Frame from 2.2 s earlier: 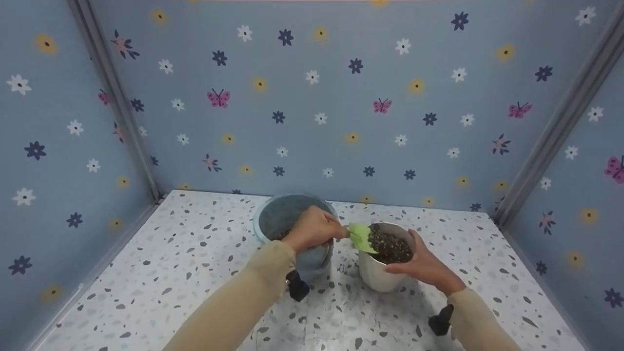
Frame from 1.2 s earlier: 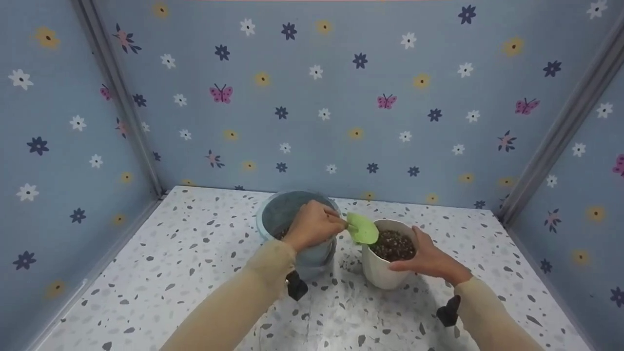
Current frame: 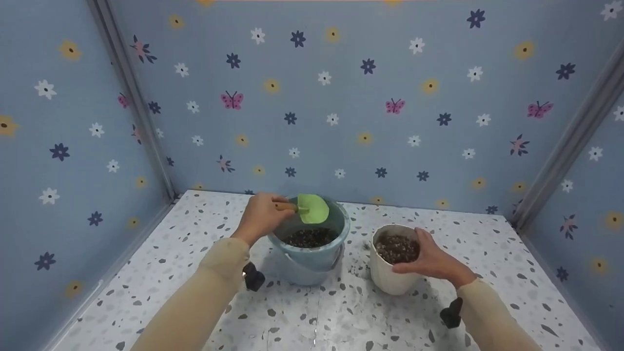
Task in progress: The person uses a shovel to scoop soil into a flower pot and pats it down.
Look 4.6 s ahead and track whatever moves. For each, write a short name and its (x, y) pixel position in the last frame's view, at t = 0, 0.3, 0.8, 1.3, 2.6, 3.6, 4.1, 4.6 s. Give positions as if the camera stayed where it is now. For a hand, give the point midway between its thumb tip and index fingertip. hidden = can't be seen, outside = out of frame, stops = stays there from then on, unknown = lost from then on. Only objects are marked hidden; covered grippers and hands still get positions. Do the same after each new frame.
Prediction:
small green shovel with wooden handle: (302, 208) (297, 216) (296, 221) (295, 233) (297, 235) (303, 227) (301, 224) (302, 218)
left hand: (287, 203) (284, 211) (283, 207) (280, 222) (283, 230) (286, 224) (285, 222) (288, 214)

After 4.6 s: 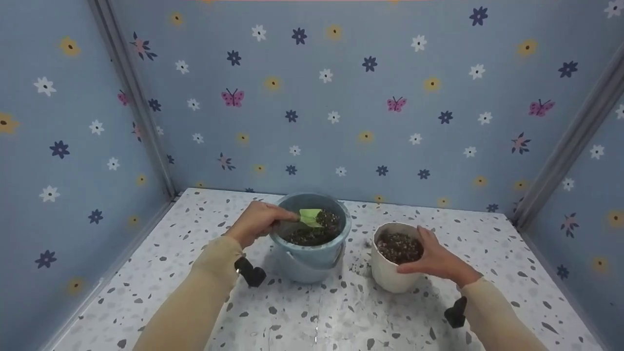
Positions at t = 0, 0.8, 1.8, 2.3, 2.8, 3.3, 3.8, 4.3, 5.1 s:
small green shovel with wooden handle: (303, 216) (314, 209) (353, 190) (378, 211) (377, 229) (378, 230) (377, 221) (351, 209) (310, 208)
left hand: (289, 213) (298, 205) (337, 186) (365, 208) (364, 223) (362, 223) (358, 216) (332, 205) (294, 200)

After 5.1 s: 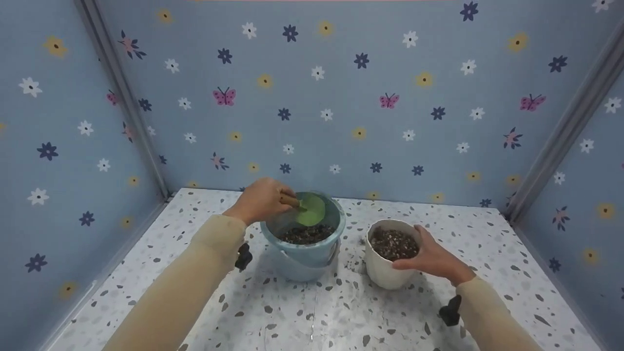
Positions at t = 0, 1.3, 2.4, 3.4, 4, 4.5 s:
small green shovel with wooden handle: (303, 207) (292, 224) (299, 227) (301, 228) (301, 221) (299, 218)
left hand: (288, 199) (278, 214) (287, 222) (287, 220) (287, 216) (285, 213)

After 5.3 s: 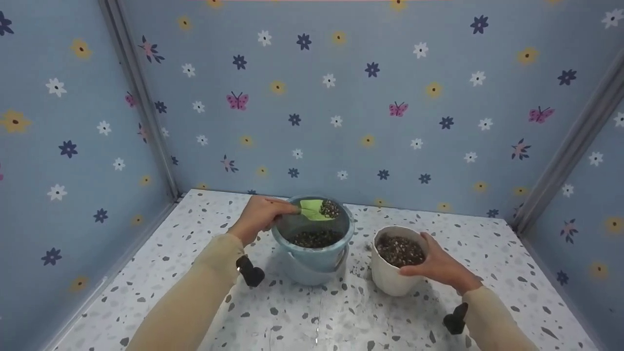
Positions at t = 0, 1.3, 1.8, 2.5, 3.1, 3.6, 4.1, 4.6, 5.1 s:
small green shovel with wooden handle: (304, 209) (358, 224) (361, 226) (363, 230) (356, 221) (332, 209) (314, 210) (302, 223) (294, 230)
left hand: (291, 205) (345, 217) (346, 219) (345, 220) (338, 212) (315, 201) (298, 202) (291, 214) (285, 215)

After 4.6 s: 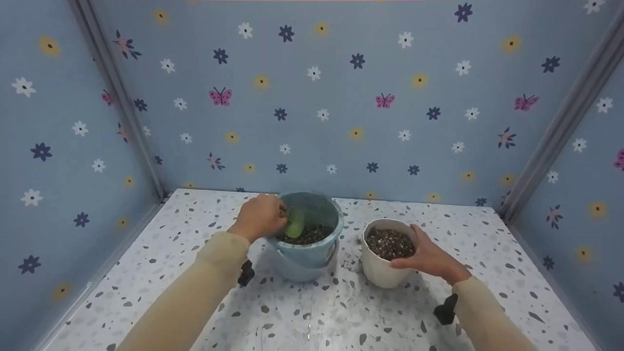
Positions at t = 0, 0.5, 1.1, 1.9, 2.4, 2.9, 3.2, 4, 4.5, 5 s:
small green shovel with wooden handle: (291, 219) (283, 227) (290, 230) (291, 228) (290, 228) (291, 231) (293, 232) (298, 228) (296, 220) (294, 213)
left hand: (279, 211) (273, 212) (277, 219) (274, 225) (274, 226) (280, 230) (280, 227) (278, 224) (279, 220) (281, 210)

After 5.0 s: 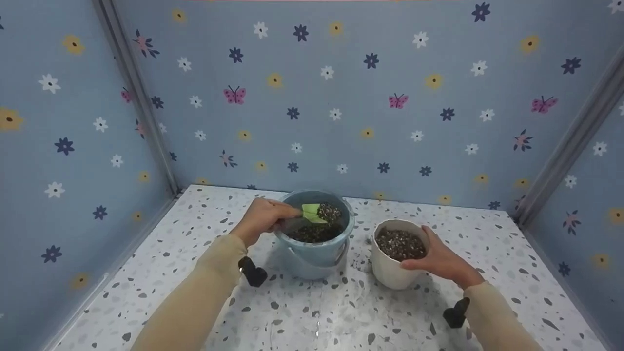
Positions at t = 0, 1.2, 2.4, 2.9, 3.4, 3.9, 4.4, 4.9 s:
small green shovel with wooden handle: (305, 212) (344, 207) (381, 229) (383, 229) (383, 229) (380, 225) (377, 221) (361, 209)
left hand: (292, 208) (329, 203) (370, 223) (371, 223) (366, 221) (364, 218) (362, 217) (342, 204)

